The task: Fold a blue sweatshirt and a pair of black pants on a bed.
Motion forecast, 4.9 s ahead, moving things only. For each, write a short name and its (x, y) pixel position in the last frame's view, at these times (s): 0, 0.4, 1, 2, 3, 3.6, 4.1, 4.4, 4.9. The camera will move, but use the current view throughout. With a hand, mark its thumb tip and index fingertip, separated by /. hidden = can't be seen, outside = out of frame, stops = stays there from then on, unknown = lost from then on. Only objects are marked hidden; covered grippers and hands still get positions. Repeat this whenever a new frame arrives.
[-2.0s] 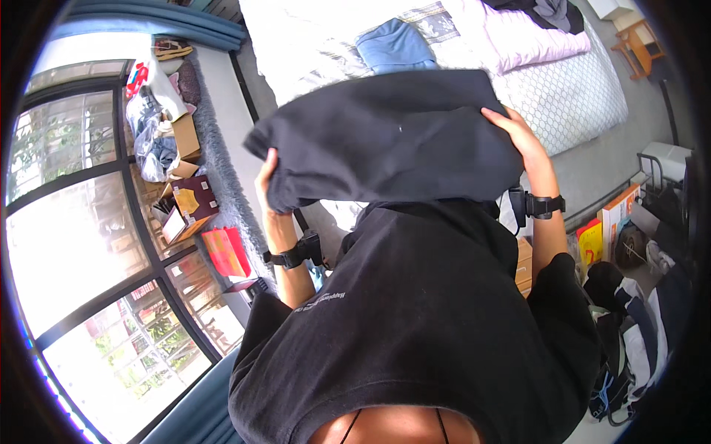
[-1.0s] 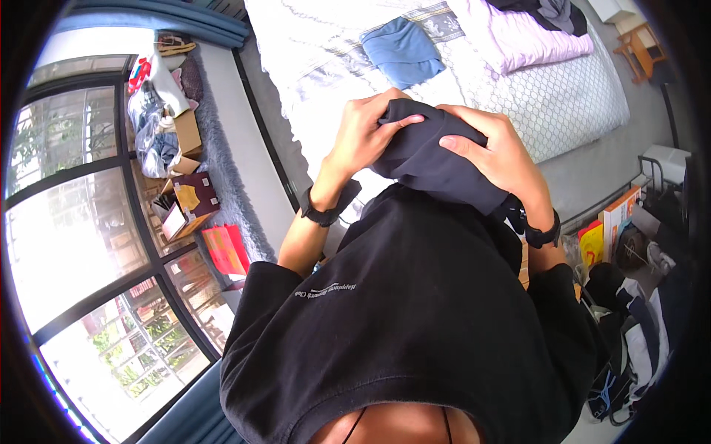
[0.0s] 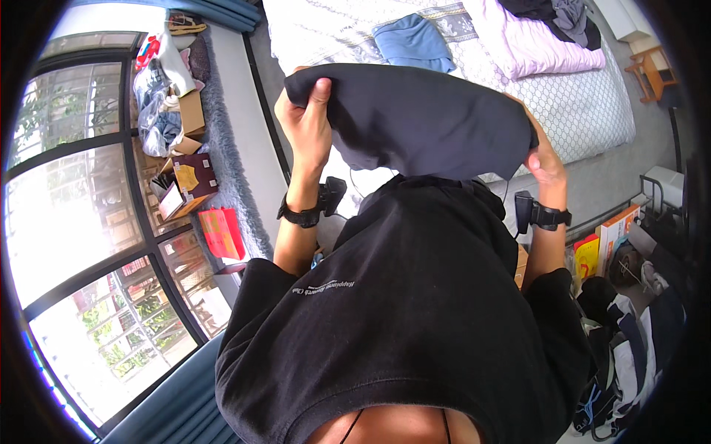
black pants: (417, 122) (392, 100) (400, 243) (417, 158) (410, 166) (420, 174) (414, 164) (419, 175) (440, 208)
left hand: (324, 77)/(328, 75) (286, 66)/(302, 62) (409, 176)/(434, 157) unknown
right hand: (534, 166)/(500, 98) (460, 116)/(449, 94) (533, 269)/(498, 245) (490, 117)/(478, 120) (433, 117)/(424, 100) (430, 161)/(423, 148) (439, 214)/(436, 161) (450, 215)/(451, 177) (474, 227)/(462, 187)

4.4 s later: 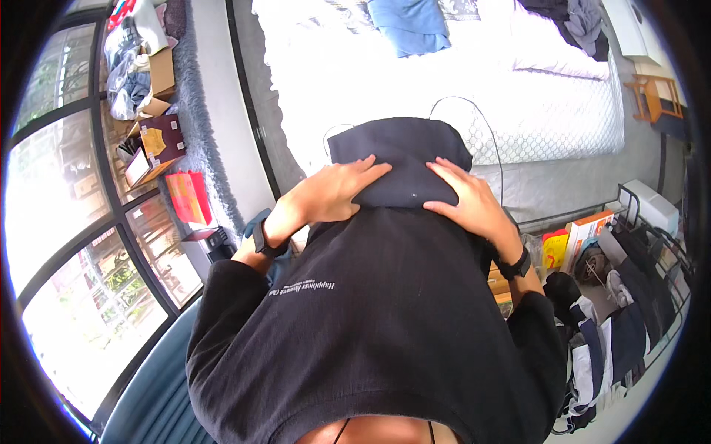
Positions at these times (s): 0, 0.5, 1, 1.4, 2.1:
black pants: (400, 161) (417, 195) (419, 26) (414, 11) (415, 34)
left hand: (355, 204)/(388, 164) (383, 214)/(401, 182) (382, 37)/(395, 12) (388, 46)/(403, 30) (407, 30)/(411, 16)
right hand: (428, 207)/(434, 166) (451, 219)/(443, 175) (450, 20)/(444, 9) (448, 41)/(436, 23) (429, 23)/(433, 8)

